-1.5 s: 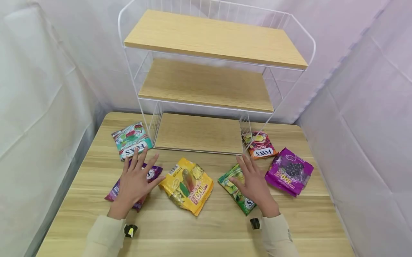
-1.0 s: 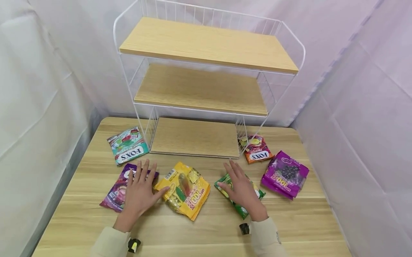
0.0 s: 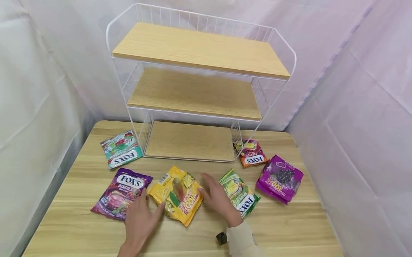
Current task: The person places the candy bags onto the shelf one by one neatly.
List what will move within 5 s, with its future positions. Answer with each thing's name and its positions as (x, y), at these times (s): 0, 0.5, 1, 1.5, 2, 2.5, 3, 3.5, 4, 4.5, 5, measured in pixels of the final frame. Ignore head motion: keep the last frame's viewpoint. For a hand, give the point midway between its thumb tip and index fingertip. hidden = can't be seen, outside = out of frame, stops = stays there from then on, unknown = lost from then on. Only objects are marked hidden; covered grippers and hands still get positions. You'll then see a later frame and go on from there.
left hand: (153, 197) (156, 203) (159, 203) (159, 197) (161, 197) (161, 198) (161, 197) (161, 197) (160, 196) (160, 194) (160, 192)
right hand: (199, 182) (195, 183) (195, 186) (197, 190) (197, 194) (196, 195) (194, 196) (193, 197) (193, 197) (193, 198) (194, 194)

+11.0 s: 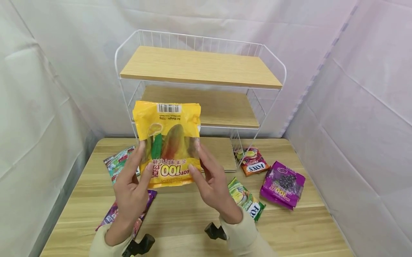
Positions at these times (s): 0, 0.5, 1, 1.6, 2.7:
yellow Lot 100 mango candy bag: (169, 143) (165, 130) (162, 119) (160, 102) (156, 79)
left hand: (145, 155) (140, 140) (136, 128) (132, 110) (126, 79)
right hand: (191, 156) (190, 143) (187, 133) (187, 116) (181, 92)

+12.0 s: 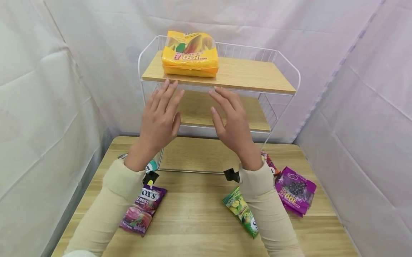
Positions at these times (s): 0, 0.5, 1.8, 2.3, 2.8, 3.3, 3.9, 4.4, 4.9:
purple Fox's berries candy bag: (142, 209) (142, 209) (142, 209) (142, 209) (141, 202) (147, 202) (155, 202) stops
left hand: (179, 101) (173, 130) (157, 182) (153, 193) (153, 195) (164, 197) (173, 203) (156, 204) (151, 209)
right hand: (210, 100) (204, 130) (187, 178) (187, 188) (186, 192) (186, 194) (186, 193) (174, 190) (162, 190)

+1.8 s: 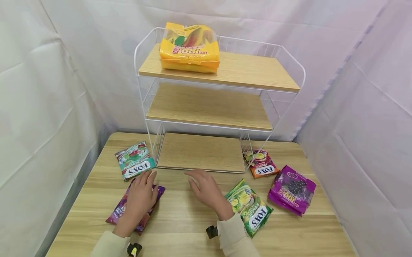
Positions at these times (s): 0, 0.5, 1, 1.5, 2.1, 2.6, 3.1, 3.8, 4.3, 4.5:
purple Fox's berries candy bag: (135, 205) (135, 205) (137, 203) (144, 203) (152, 203) (153, 201) (152, 202) (152, 201) (157, 203) (159, 203)
left hand: (154, 180) (151, 192) (151, 194) (161, 196) (171, 202) (153, 203) (149, 208) (153, 208) (159, 208) (160, 209)
right hand: (186, 177) (185, 187) (184, 191) (185, 193) (184, 192) (172, 189) (160, 189) (162, 198) (168, 203) (169, 205)

